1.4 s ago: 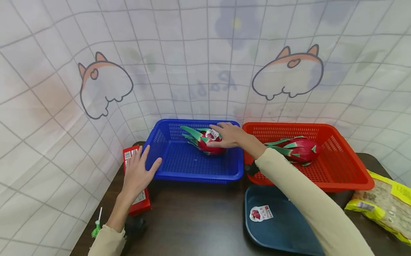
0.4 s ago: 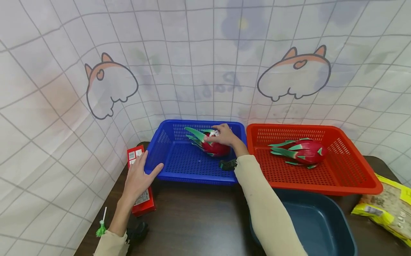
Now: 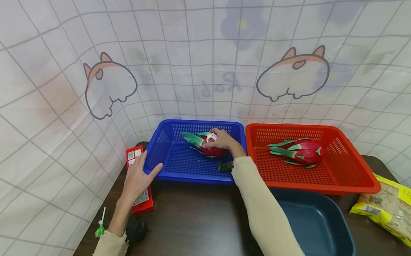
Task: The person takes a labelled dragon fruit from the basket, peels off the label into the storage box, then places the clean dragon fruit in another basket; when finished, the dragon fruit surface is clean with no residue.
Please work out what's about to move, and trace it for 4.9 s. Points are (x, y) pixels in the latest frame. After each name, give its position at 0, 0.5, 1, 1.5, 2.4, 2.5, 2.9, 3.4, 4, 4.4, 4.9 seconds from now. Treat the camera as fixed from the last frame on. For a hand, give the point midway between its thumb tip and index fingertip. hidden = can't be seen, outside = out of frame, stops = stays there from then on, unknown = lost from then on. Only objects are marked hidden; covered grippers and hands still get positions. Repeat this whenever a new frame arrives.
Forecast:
red dragon fruit with green leaves: (212, 145) (212, 145) (211, 145) (211, 142) (209, 146) (209, 146) (208, 148) (199, 166) (197, 196) (197, 206) (200, 210)
white label with dragon fruit picture: (211, 137) (210, 137) (209, 137) (209, 133) (211, 133) (211, 133) (210, 136) (201, 152) (198, 182) (199, 194) (202, 199)
right hand: (206, 138) (207, 139) (206, 137) (206, 135) (205, 140) (206, 140) (204, 141) (195, 156) (190, 183) (191, 194) (195, 200)

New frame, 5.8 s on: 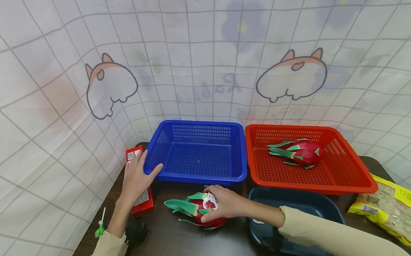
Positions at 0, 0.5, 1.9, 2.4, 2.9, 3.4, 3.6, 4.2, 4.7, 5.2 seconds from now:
left hand: (156, 157) (191, 179) (211, 203) stops
right hand: (202, 202) (204, 202) (215, 203) (211, 199) (212, 196) stops

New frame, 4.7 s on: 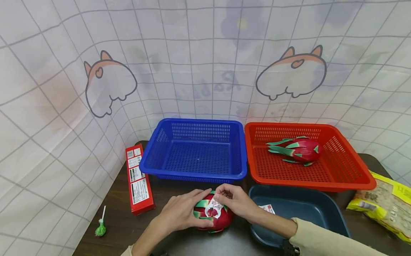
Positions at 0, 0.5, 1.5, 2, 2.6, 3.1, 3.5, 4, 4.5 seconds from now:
white label with dragon fruit picture: (214, 208) (214, 207) (214, 207) (214, 207) (215, 207) (214, 207) (213, 205) (252, 204) (291, 217)
right hand: (213, 194) (213, 194) (213, 194) (214, 194) (215, 193) (213, 194) (211, 190) (250, 189) (288, 205)

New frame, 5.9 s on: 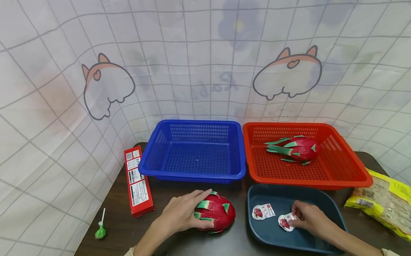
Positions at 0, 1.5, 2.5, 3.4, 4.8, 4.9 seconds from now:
red dragon fruit with green leaves: (213, 213) (214, 213) (214, 214) (214, 219) (271, 167) (279, 163)
left hand: (212, 203) (212, 203) (215, 206) (214, 208) (268, 157) (275, 153)
right hand: (286, 217) (360, 167) (347, 169) stops

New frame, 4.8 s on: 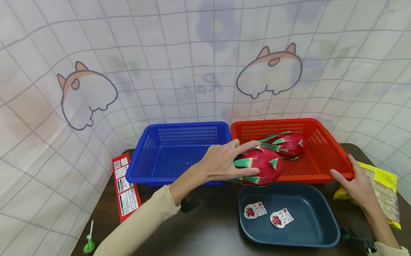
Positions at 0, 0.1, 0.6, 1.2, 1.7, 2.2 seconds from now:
red dragon fruit with green leaves: (258, 166) (266, 161) (280, 151) (282, 154) (278, 162) (277, 163)
left hand: (255, 156) (262, 151) (279, 141) (284, 145) (281, 153) (280, 155)

